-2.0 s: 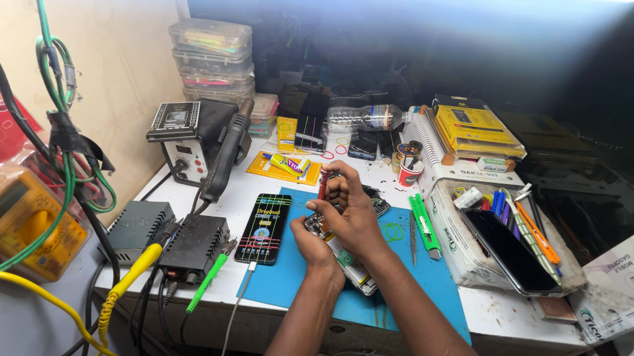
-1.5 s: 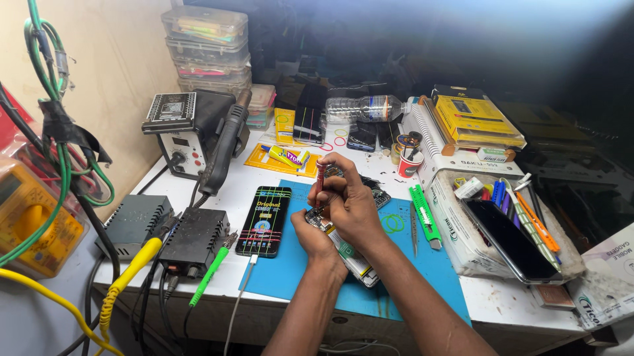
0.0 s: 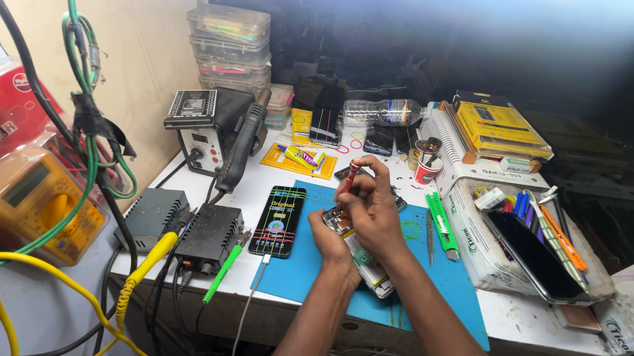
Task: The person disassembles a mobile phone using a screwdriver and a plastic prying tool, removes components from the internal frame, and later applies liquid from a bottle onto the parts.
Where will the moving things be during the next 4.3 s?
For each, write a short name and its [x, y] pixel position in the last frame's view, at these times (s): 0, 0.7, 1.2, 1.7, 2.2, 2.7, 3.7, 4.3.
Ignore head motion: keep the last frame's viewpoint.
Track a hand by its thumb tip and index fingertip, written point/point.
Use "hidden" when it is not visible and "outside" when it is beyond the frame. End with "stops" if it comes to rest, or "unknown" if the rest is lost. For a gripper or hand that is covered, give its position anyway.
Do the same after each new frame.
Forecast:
red screwdriver: [347, 184] [359, 182] [362, 181] [361, 182] [373, 178] stops
phone motherboard with copper shield: [338, 221] [343, 218] [344, 217] [346, 217] stops
right hand: [343, 196]/[355, 162] [356, 189]/[371, 164] [357, 187]/[375, 163] [357, 187]/[375, 163] [365, 185]/[389, 159] stops

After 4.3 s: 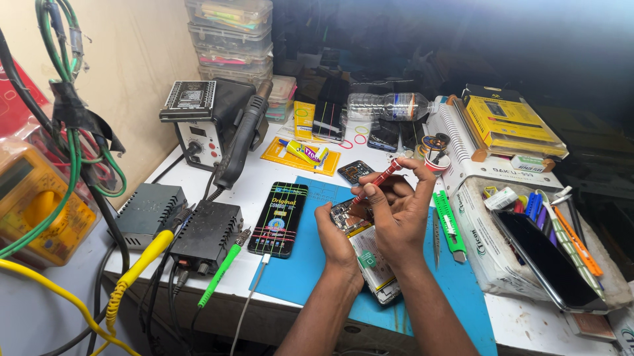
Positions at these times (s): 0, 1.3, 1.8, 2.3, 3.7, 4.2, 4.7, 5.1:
opened phone body with battery: [368, 252] [359, 280] [356, 278] [354, 280] [375, 284] [371, 269] stops
red screwdriver: [378, 180] [364, 187] [385, 174] [345, 200] hidden hidden hidden hidden
metal tweezers: [437, 239] [437, 239] [437, 239] [437, 239] [457, 186] [457, 182] [444, 174] [439, 171]
phone motherboard with copper shield: [352, 216] [341, 239] [337, 239] [335, 240] [372, 240] [373, 227] [376, 224] [382, 228]
left hand: [326, 206]/[358, 205] [313, 226]/[363, 226] [309, 229]/[355, 221] [306, 230]/[358, 223] [351, 216]/[404, 236] [356, 200]/[406, 225] [362, 195]/[410, 226] [371, 198]/[414, 232]
right hand: [370, 186]/[397, 160] [359, 193]/[373, 168] [377, 180]/[401, 160] [355, 202]/[355, 189] [439, 212]/[434, 198] [432, 201]/[442, 188] [421, 199]/[425, 187] [420, 200]/[420, 190]

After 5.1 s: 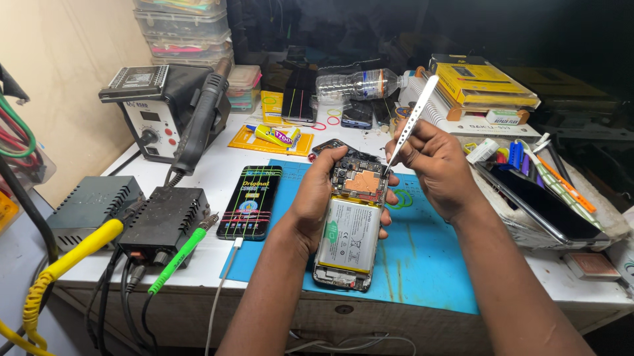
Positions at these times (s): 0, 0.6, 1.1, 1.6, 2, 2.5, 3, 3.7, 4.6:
metal tweezers: [413, 119] [421, 118] [414, 120] [428, 114] [425, 119] [441, 109] [409, 143] [419, 136] [422, 126]
left hand: [344, 148]/[394, 180] [341, 146]/[394, 179] [339, 146]/[392, 177] [339, 146]/[390, 177] [329, 144]/[380, 171] [331, 143]/[383, 171] [331, 141]/[376, 170] [329, 139]/[385, 174] [336, 150]/[388, 173]
right hand: [397, 147]/[396, 137] [402, 148]/[402, 130] [395, 148]/[396, 136] [415, 131]/[411, 123] [429, 122]/[411, 125] [435, 124]/[407, 127] [371, 167]/[369, 159] [374, 160]/[373, 161] [381, 153]/[379, 162]

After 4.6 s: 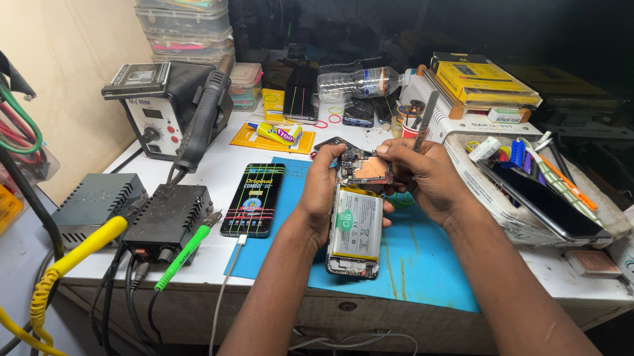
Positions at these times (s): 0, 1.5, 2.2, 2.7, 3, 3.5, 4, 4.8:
opened phone body with battery: [357, 219] [373, 157] [404, 154] [378, 162] stops
metal tweezers: [425, 123] [460, 119] [447, 124] [440, 125] [438, 126] [440, 123] [400, 122] hidden
phone motherboard with copper shield: [367, 169] [414, 127] [406, 132] [401, 133] [399, 135] [399, 131] [343, 144] [346, 144]
left hand: [339, 147]/[391, 170] [292, 142]/[300, 127] [342, 125]/[330, 129] [340, 110]/[333, 121] [340, 104]/[334, 117] [373, 114]/[380, 143] [311, 116]/[360, 131] [346, 131]/[341, 135]
right hand: [384, 150]/[381, 159] [436, 123]/[430, 151] [429, 124]/[416, 143] [425, 125]/[414, 143] [422, 127]/[411, 143] [417, 123]/[413, 134] [408, 138]/[406, 126] [397, 163]/[408, 149]

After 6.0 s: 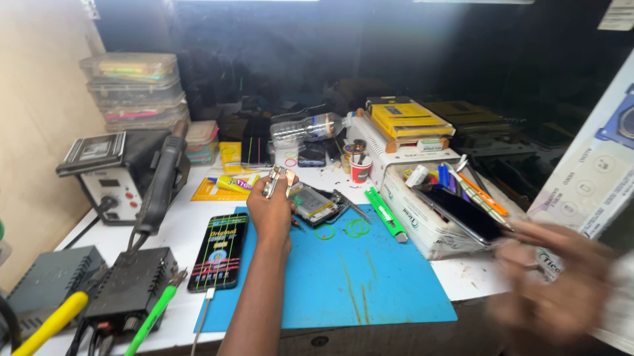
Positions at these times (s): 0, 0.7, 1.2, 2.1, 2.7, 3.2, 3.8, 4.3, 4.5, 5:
phone motherboard with copper shield: [278, 182] [289, 183] [290, 181] [295, 179] [300, 180] stops
pale toothbrush: [481, 203] [481, 203] [481, 203] [332, 138] [335, 161] [336, 162] [332, 167] stops
left hand: [286, 176]/[282, 178] [295, 178]/[291, 179] [298, 179]/[290, 177] [304, 178]/[292, 171] [310, 179]/[307, 173] [309, 180]/[307, 176] [307, 177]/[304, 183] stops
right hand: [516, 250]/[525, 241] outside [504, 194]/[509, 188] [317, 153]/[319, 154] [318, 173]/[317, 173] [317, 175]/[318, 176] stops

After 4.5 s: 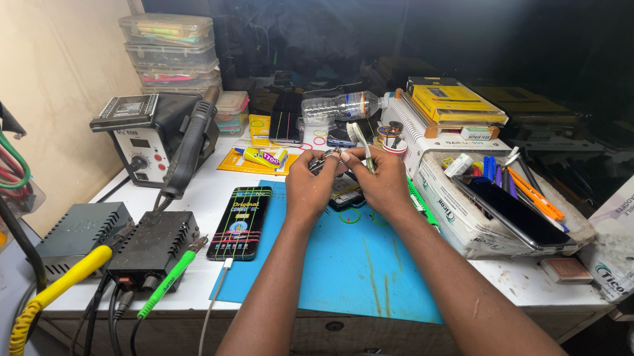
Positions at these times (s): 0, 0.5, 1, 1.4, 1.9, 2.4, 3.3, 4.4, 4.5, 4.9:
phone motherboard with copper shield: [328, 160] [328, 160] [313, 157] [326, 153] [316, 166] [318, 168] [318, 176] [308, 178] [306, 178] [301, 182]
pale toothbrush: [365, 147] [364, 147] [376, 140] [382, 137] [339, 171] [343, 167] [364, 150] hidden hidden outside
left hand: [336, 154]/[329, 162] [338, 159]/[329, 162] [295, 135]/[318, 149] [295, 131]/[327, 147] [265, 136]/[328, 142] [266, 136]/[332, 152] [265, 137]/[334, 152] [257, 141]/[317, 149] [255, 142]/[315, 149] [256, 146]/[306, 154]
right hand: [346, 156]/[345, 155] [346, 157]/[344, 156] [351, 151]/[351, 150] [345, 154]/[349, 154] [317, 190]/[321, 170] [312, 193]/[324, 175] [341, 163]/[337, 164] [554, 234]/[543, 202] [573, 216]/[546, 189] [479, 302]/[472, 267]

